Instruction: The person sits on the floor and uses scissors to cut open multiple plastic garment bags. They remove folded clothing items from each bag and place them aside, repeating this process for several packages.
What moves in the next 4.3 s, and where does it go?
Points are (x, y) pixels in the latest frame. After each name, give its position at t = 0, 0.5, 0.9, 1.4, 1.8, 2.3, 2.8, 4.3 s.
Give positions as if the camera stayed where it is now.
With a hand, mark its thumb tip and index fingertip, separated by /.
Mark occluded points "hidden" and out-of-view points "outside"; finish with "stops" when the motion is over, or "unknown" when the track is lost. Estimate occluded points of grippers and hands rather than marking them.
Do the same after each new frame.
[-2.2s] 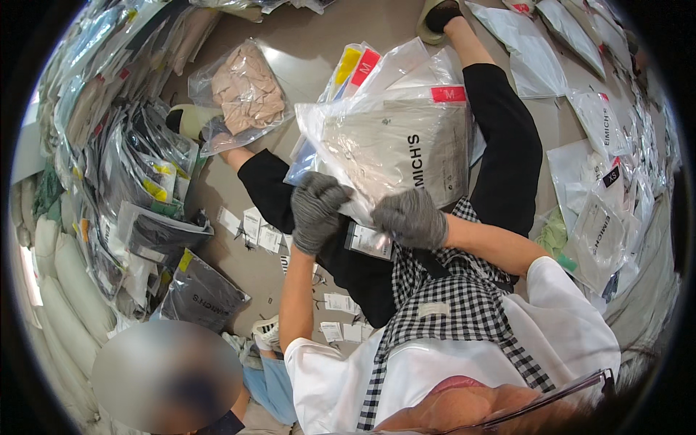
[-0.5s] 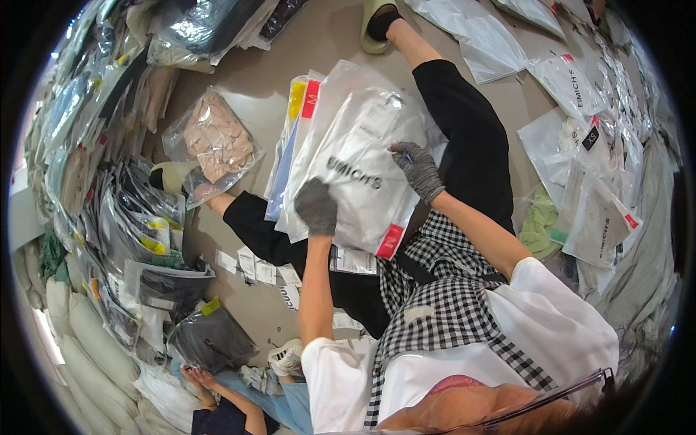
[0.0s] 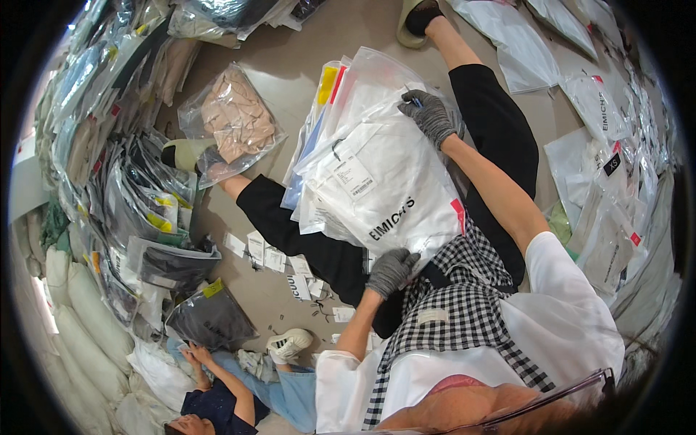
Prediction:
bagged white garment with red size label: (383, 185) (391, 179) (388, 171) (388, 172) (392, 178) (412, 190) (418, 198) (419, 204)
small blue thread scissors: (414, 100) (412, 85) (426, 82) (406, 134) (387, 182) (428, 175) (445, 189) (416, 224)
white paper hang tag with black string: (353, 177) (361, 180) (358, 164) (358, 161) (352, 167) hidden hidden (378, 278)
left hand: (409, 247)/(402, 250) (388, 99)/(384, 96) (320, 141)/(312, 136) (331, 142)/(334, 137) (346, 139)/(336, 138) (399, 224)/(401, 219) (391, 226)/(391, 214) (395, 231)/(396, 227)
right hand: (400, 107)/(405, 98) (397, 91)/(400, 88) (410, 82)/(414, 78) (370, 131)/(362, 122) (384, 179)/(380, 172) (412, 182)/(421, 166) (423, 192)/(434, 179) (420, 224)/(415, 236)

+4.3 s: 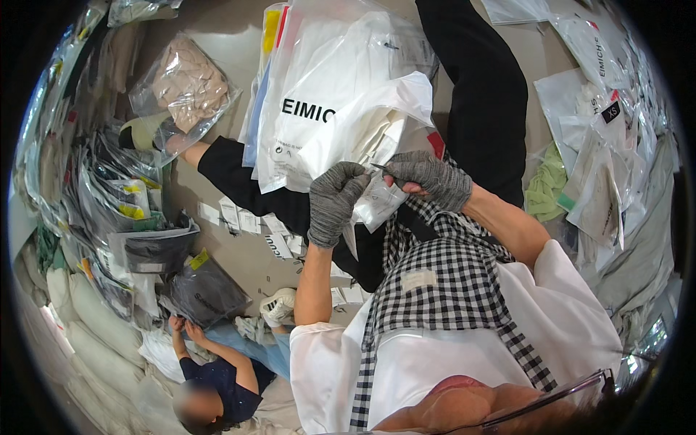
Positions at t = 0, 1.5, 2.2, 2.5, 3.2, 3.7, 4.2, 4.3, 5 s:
bagged white garment with red size label: (386, 147) (373, 146) (349, 155) (350, 151) (521, 40) (638, 146) stops
bagged white garment with black size label: (332, 76) (332, 76) (332, 76) (332, 76) (337, 91) (337, 91) (325, 90) (332, 98) (345, 117)
small blue thread scissors: (386, 170) (384, 195) hidden hidden hidden hidden outside outside (301, 35)
plastic-sleeved hang tag with black string: hidden hidden hidden hidden hidden hidden (335, 26) (318, 16) (307, 49)
left hand: (364, 179)/(365, 175) (311, 228)/(307, 221) (296, 175)/(287, 171) (284, 184)/(273, 178) (281, 120)/(276, 114) (294, 105)/(287, 112) (314, 142)/(320, 151) (380, 150)/(383, 154) (279, 64)/(272, 64)
right hand: (391, 169)/(387, 184) (386, 193)/(387, 203) (328, 173)/(301, 159) (299, 171)/(279, 167) (613, 107)/(620, 96) (498, 85)/(489, 81) outside outside (284, 49)/(284, 44)

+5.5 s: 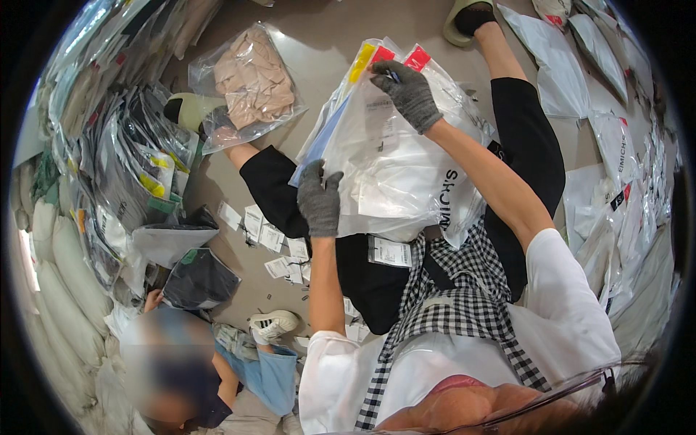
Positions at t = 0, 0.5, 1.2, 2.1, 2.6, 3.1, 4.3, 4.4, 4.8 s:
bagged white garment with black size label: (402, 169) (415, 172) (413, 179) (409, 197) (399, 193) (404, 189) (406, 189) stops
small blue thread scissors: (389, 74) (373, 156) hidden hidden (374, 204) (369, 187) (357, 193) (356, 196) (360, 186)
plastic-sleeved hang tag with black string: (378, 117) (378, 111) (359, 160) (308, 105) (267, 254) (414, 303) (352, 283) (351, 282) (355, 293)
left hand: (333, 174)/(321, 165) (350, 165)/(350, 157) (340, 168)/(337, 170) (294, 118)/(293, 108) (257, 259)/(267, 243) (415, 298)/(406, 291) (345, 223)/(344, 220) (345, 221)/(345, 220) (346, 225)/(354, 228)
right hand: (376, 78)/(377, 72) (367, 160)/(364, 155) (403, 156)/(401, 146) (364, 237)/(362, 227) (360, 211)/(356, 204) (356, 199)/(359, 186) (354, 219)/(349, 194) (350, 216)/(348, 194) (359, 200)/(356, 180)

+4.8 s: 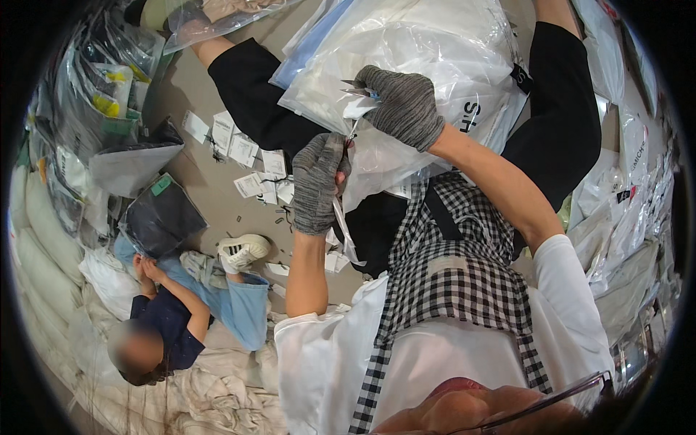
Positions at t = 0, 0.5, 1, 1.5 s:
small blue thread scissors: (364, 91) (362, 101) (379, 174) (365, 169)
plastic-sleeved hang tag with black string: (344, 231) (354, 230) (345, 243) (347, 247)
left hand: (341, 139)/(350, 144) (346, 146)/(352, 144) (345, 161)/(355, 166) (340, 160)/(349, 165)
right hand: (360, 109)/(361, 83) (369, 122)/(362, 92) (382, 167)/(385, 195) (362, 159)/(363, 186)

